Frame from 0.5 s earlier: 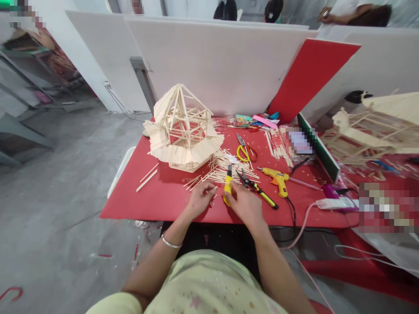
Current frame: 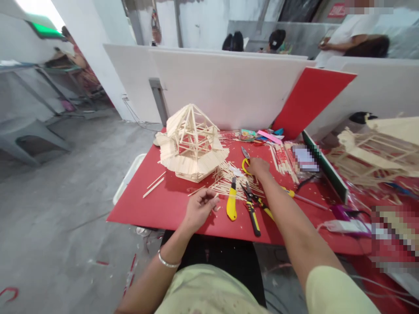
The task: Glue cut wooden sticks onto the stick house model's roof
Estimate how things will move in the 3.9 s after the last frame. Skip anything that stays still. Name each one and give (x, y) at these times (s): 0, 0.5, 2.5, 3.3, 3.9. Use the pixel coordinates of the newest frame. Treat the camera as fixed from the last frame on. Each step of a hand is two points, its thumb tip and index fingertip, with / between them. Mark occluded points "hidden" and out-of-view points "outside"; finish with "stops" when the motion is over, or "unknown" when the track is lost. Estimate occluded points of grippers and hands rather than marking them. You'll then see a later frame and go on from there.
scissors with yellow and red handles: (247, 160) (256, 156) (271, 200) (227, 230) (232, 230)
thin wooden stick: (215, 197) (217, 187) hidden (205, 205) (210, 207)
left hand: (221, 198)/(216, 198) (219, 190)/(219, 189) unknown
right hand: (247, 166)/(251, 162) (249, 158)/(255, 149) (260, 204)/(260, 189) (219, 235)/(221, 213) (222, 234)/(225, 215)

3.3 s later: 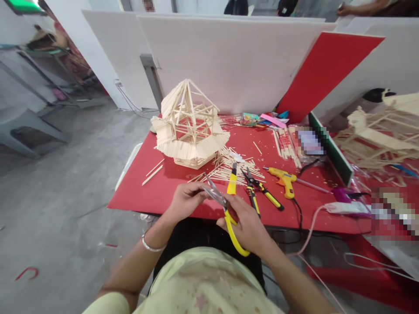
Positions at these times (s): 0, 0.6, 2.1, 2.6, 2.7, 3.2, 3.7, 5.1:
scissors with yellow and red handles: (227, 214) (232, 214) (232, 213) (232, 211) (232, 211) (232, 212) (229, 210) (239, 169)
thin wooden stick: (204, 190) (210, 192) (206, 190) (206, 189) (207, 189) (207, 188) (205, 189) (203, 177)
left hand: (211, 193)/(214, 195) (215, 193)/(216, 199) (211, 191)/(209, 202) (212, 190)/(212, 199) (213, 190)/(211, 200) (212, 190)/(211, 200) (209, 190)/(211, 198) (201, 182)/(203, 183)
right hand: (219, 219)/(221, 197) (223, 218)/(225, 200) (224, 218)/(226, 198) (223, 215)/(226, 198) (224, 215)/(226, 198) (223, 216)/(224, 197) (221, 216)/(224, 195) (240, 163)/(246, 165)

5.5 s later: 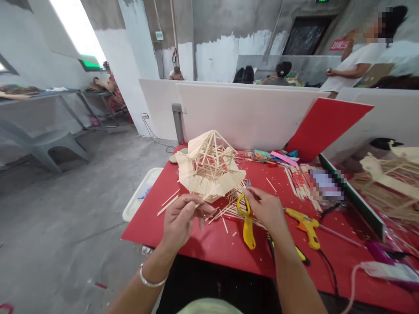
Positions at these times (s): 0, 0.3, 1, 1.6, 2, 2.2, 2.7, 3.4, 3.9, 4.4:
yellow hot glue gun: (305, 223) (305, 223) (305, 223) (305, 223) (305, 223) (305, 223) (305, 223) (305, 223) (306, 221) (267, 147)
thin wooden stick: (202, 201) (194, 166) (200, 151) (202, 150) (202, 150) (202, 150) (203, 150) (206, 150) (207, 150) (201, 148)
left hand: (194, 204)/(201, 202) (194, 175)/(191, 171) (200, 154)/(201, 163) (201, 152)/(202, 162) (201, 152)/(202, 161) (201, 153)/(202, 162) (202, 153)/(203, 162) (205, 157)/(204, 165) (205, 157)/(204, 163) (199, 155)/(201, 164)
right hand: (246, 191)/(247, 190) (225, 172)/(220, 167) (209, 154)/(202, 141) (210, 152)/(205, 140) (210, 153)/(203, 141) (210, 153)/(204, 142) (211, 153)/(204, 141) (237, 176)/(231, 163) (302, 227)/(313, 230) (247, 158)/(256, 153)

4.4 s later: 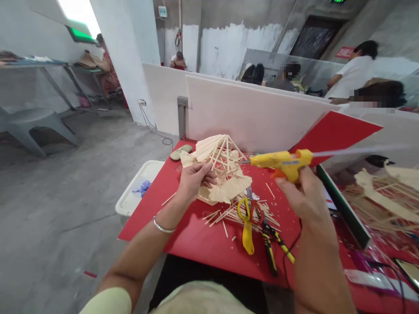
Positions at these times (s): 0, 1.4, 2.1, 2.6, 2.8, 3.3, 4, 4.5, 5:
yellow hot glue gun: (285, 162) (230, 138) (229, 139) (243, 125) stops
right hand: (266, 173)/(274, 167) (240, 147)/(245, 133) (242, 146)/(246, 133) (250, 136)/(258, 128) (251, 135)/(259, 127) (249, 134)/(258, 127) (252, 136)/(262, 131) (251, 136)/(261, 129) (251, 135)/(261, 128)

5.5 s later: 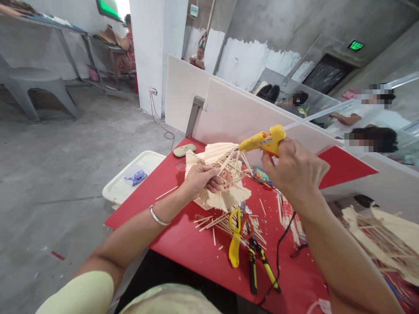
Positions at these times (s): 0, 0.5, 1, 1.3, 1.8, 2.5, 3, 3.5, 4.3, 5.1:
yellow hot glue gun: (266, 141) (267, 140) (264, 141) (264, 140) (263, 141) (263, 145) (271, 160) (280, 182) (275, 185) (274, 185)
left hand: (223, 168)/(221, 178) (222, 168)/(220, 178) (223, 169)/(221, 177) (223, 169)/(221, 177) (223, 168)/(221, 177) (223, 169)/(221, 178) (225, 170)/(221, 179) (228, 174)/(223, 177) stops
right hand: (269, 154)/(279, 148) (270, 153)/(279, 147) (269, 152)/(278, 148) (269, 153)/(279, 149) (266, 152)/(277, 148) (264, 156)/(277, 152) (272, 177)/(280, 170) (282, 196)/(289, 198) (275, 199)/(276, 195) (273, 198)/(275, 195)

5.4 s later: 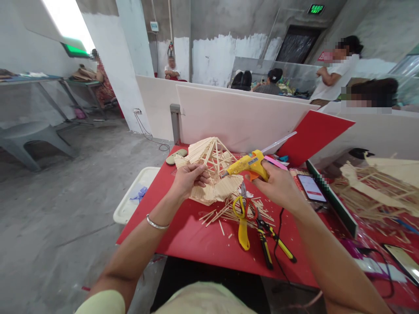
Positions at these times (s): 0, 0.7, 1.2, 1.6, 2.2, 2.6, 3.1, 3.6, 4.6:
right hand: (253, 176)/(256, 174) (254, 177)/(259, 176) (255, 178)/(259, 177) (255, 178)/(261, 177) (257, 180)/(261, 178) stops

